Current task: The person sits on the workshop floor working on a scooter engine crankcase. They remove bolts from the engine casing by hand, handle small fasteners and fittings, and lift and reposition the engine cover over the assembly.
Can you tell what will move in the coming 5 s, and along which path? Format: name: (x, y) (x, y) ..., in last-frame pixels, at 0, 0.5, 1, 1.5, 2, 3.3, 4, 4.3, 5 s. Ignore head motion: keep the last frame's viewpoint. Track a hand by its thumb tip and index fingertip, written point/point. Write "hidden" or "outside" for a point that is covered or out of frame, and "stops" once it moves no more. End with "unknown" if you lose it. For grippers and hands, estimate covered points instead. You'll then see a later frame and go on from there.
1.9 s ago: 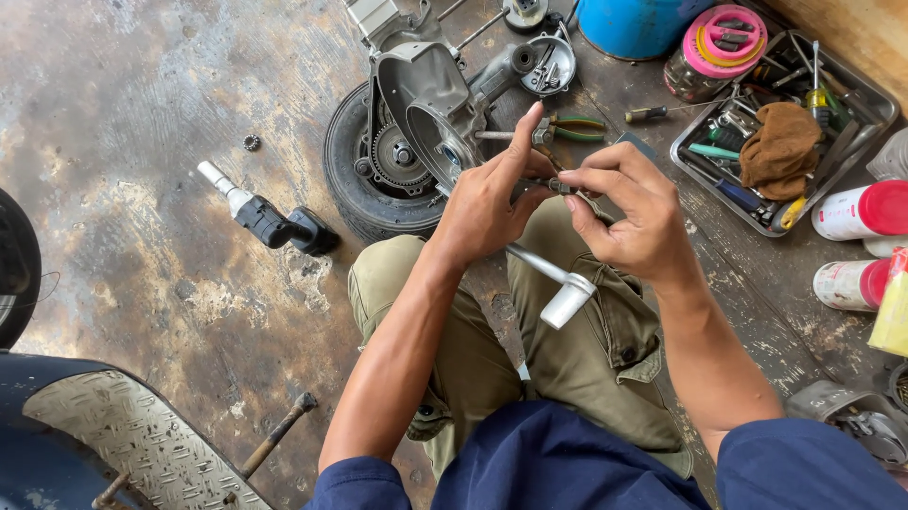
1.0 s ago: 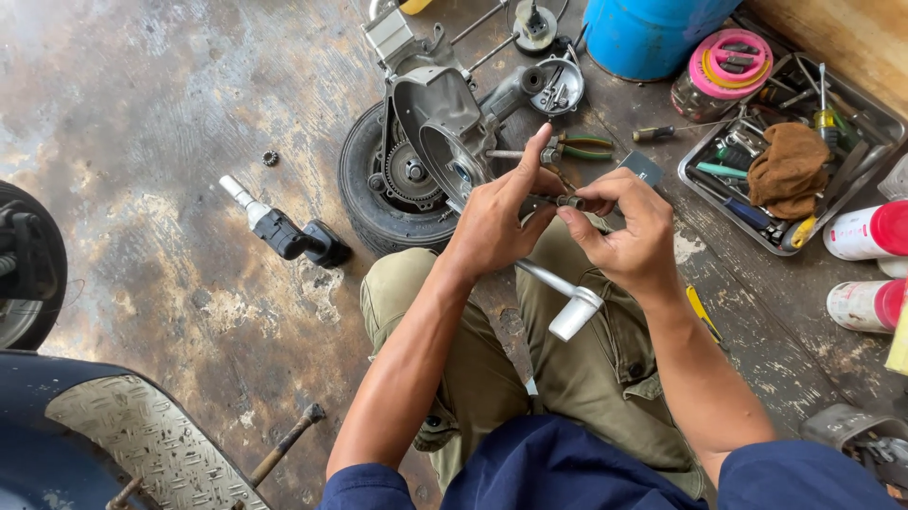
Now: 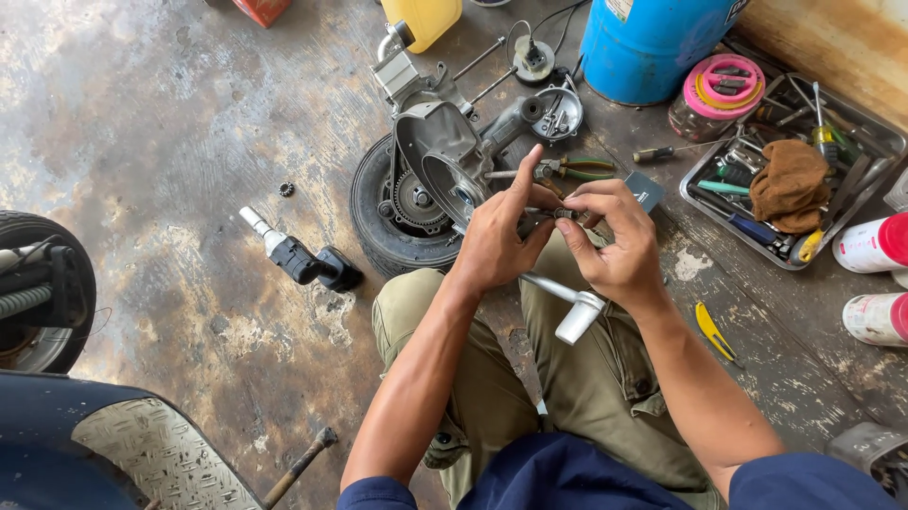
right hand: (557, 218)/(565, 202) (575, 226)/(574, 207) (616, 222)/(611, 180) (614, 217)/(621, 179) (577, 227)/(581, 188) (579, 233)/(571, 204) (565, 223)/(563, 197) (561, 220)/(565, 195) (557, 221)/(568, 196)

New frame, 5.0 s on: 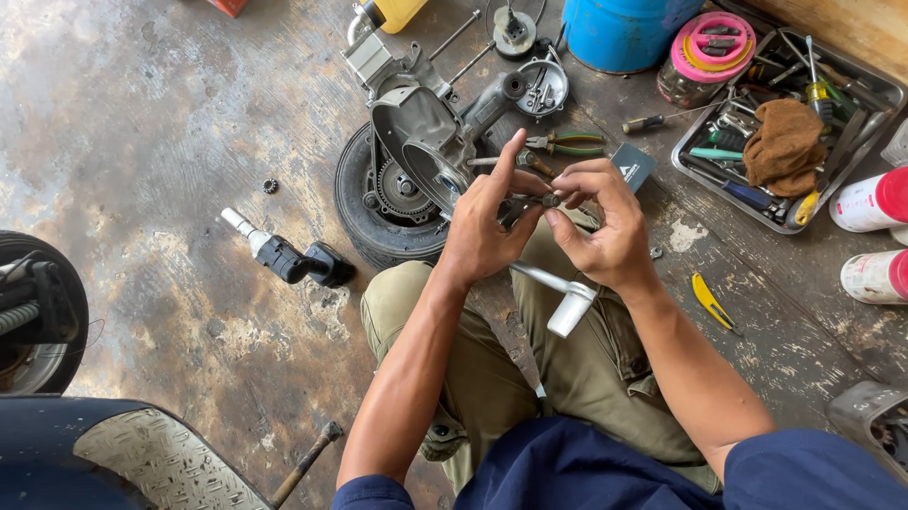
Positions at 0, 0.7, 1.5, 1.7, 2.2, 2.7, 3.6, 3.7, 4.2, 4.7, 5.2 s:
long steel bolt with nut: (497, 160) (500, 162) (504, 165) (504, 166) (504, 172) (505, 171) (517, 166) (517, 163) (505, 167) (527, 167) (527, 167)
left hand: (543, 210)/(519, 133) (540, 213)/(516, 136) (483, 180)/(476, 146) (481, 177)/(476, 157) (479, 172)/(474, 161) (478, 171)/(475, 165) (477, 168)/(474, 159) (477, 166)/(473, 160) (476, 168)/(472, 161) (463, 177)/(469, 144) (478, 158)/(476, 147)
right hand: (544, 207)/(554, 181) (524, 170)/(517, 146) (528, 179)/(526, 155) (527, 189)/(542, 135) (520, 184)/(535, 137) (574, 183)/(556, 161) (562, 224)/(579, 227) (573, 220)/(568, 200) (557, 185)/(552, 176) (535, 214)/(528, 200) (509, 209)/(507, 182)

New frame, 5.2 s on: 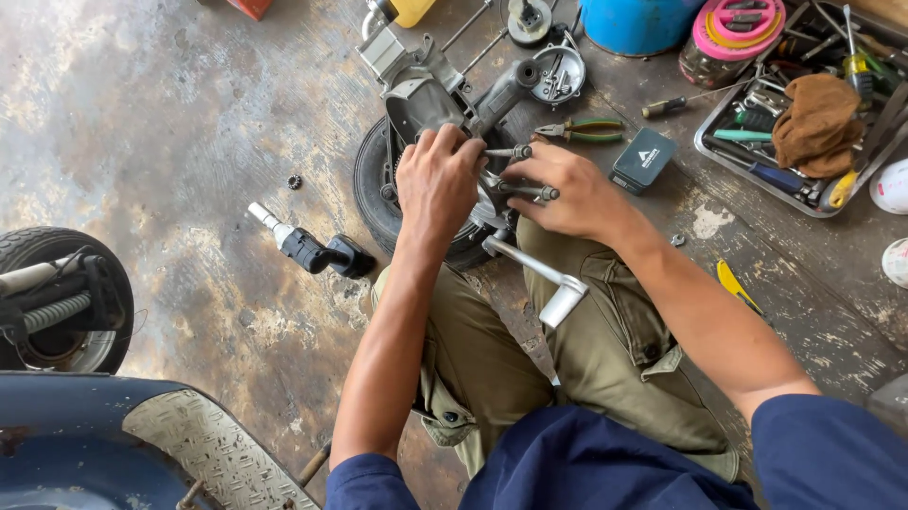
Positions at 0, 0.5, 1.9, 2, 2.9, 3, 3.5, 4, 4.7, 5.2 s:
long steel bolt with nut: (529, 191) (532, 193) (544, 194) (548, 193) (558, 199) stops
long steel bolt with nut: (506, 153) (506, 153) (506, 153) (506, 153) (506, 153) (506, 153) (512, 163) (495, 165) (482, 157) (472, 153)
left hand: (482, 156)/(480, 145) (493, 150)/(475, 154) (482, 144)/(481, 150) (486, 146)/(485, 150) (503, 148)/(490, 149) (502, 144)/(491, 151) (510, 171)/(505, 151) (523, 177)/(517, 155) (540, 173)/(535, 146) (533, 173)/(547, 145)
right hand: (512, 205)/(509, 178) (507, 195)/(510, 186) (551, 195)/(553, 186) (558, 195)/(558, 185) (564, 207)/(568, 192) (558, 200)/(564, 195) (554, 202)/(561, 195) (554, 201)/(559, 195) (554, 202)/(568, 182) (554, 209)/(571, 185)

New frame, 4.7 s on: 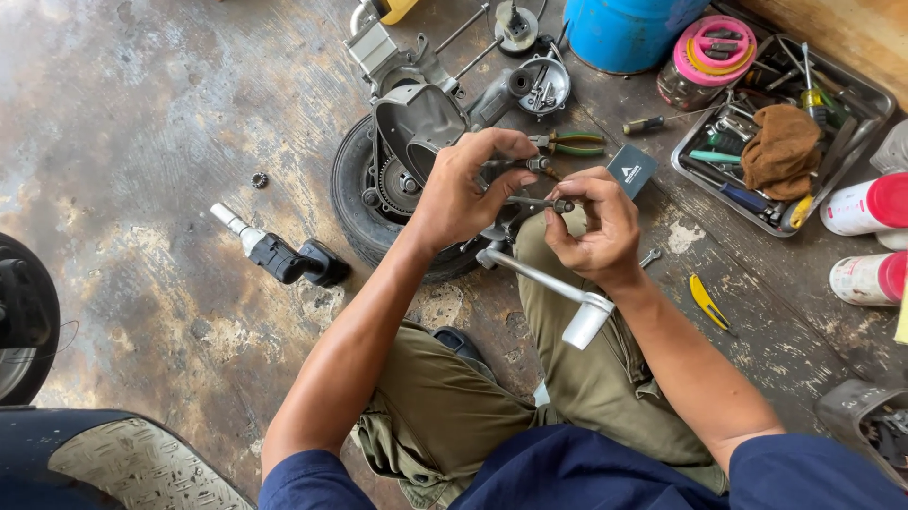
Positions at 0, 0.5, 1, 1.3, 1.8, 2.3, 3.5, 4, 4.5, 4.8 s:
long steel bolt with nut: (516, 163) (517, 165) (522, 166) (521, 163) (521, 167) (518, 165) (533, 162) stops
left hand: (537, 175)/(533, 147) (532, 175)/(548, 147) (537, 175)/(540, 156) (542, 173)/(532, 158) (546, 176)/(551, 159) (558, 168)/(540, 152) (554, 171)/(546, 140) (540, 165)/(545, 130) (542, 165)/(549, 135) (540, 163)/(549, 143)

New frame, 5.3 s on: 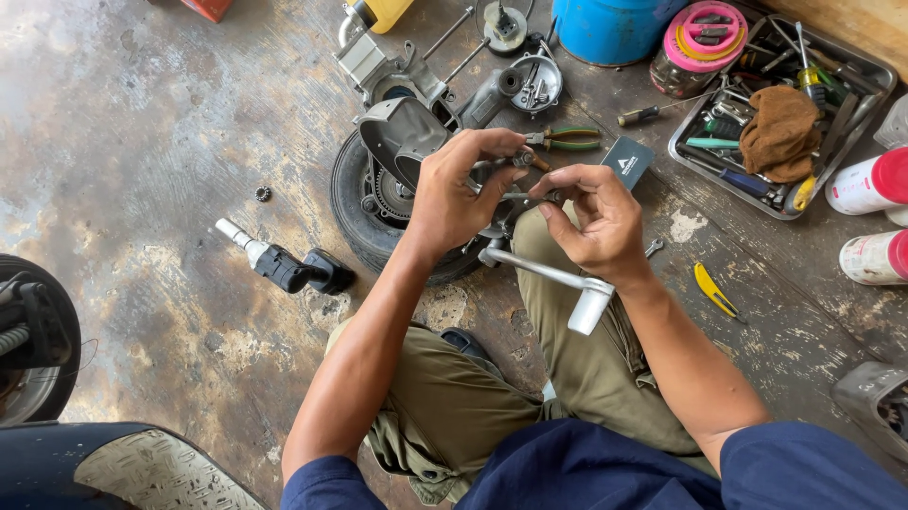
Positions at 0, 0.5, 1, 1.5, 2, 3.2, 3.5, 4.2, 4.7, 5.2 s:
left hand: (523, 166)/(522, 138) (523, 162)/(515, 121) (528, 167)/(528, 141) (533, 164)/(525, 146) (543, 169)/(529, 141) (530, 161)/(534, 131) (530, 167)/(529, 162) (528, 178)/(551, 166) stops

